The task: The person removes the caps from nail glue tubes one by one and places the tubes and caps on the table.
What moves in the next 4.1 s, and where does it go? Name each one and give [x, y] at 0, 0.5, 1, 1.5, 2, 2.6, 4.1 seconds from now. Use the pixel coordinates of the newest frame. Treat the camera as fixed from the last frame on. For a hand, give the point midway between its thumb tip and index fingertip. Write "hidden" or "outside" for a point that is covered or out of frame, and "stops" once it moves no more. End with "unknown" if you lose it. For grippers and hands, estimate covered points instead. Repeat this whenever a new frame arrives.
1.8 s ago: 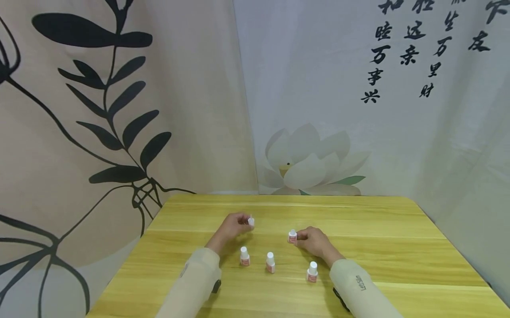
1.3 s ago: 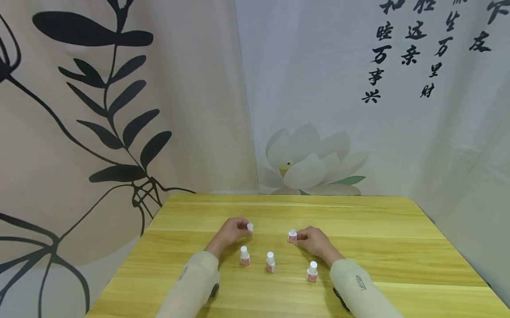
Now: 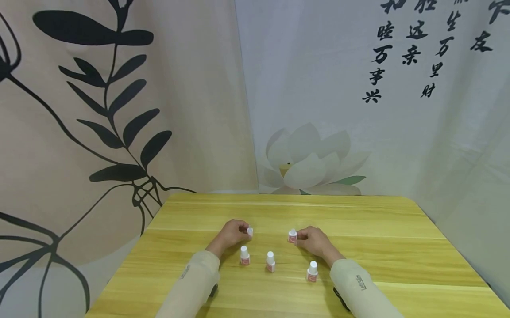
left hand: [246, 235] [245, 234] [243, 234] [237, 230] [231, 220] [239, 205] [301, 247]
right hand: [289, 240] [288, 241] [289, 239] [297, 241] [311, 240] [315, 236] [313, 244]

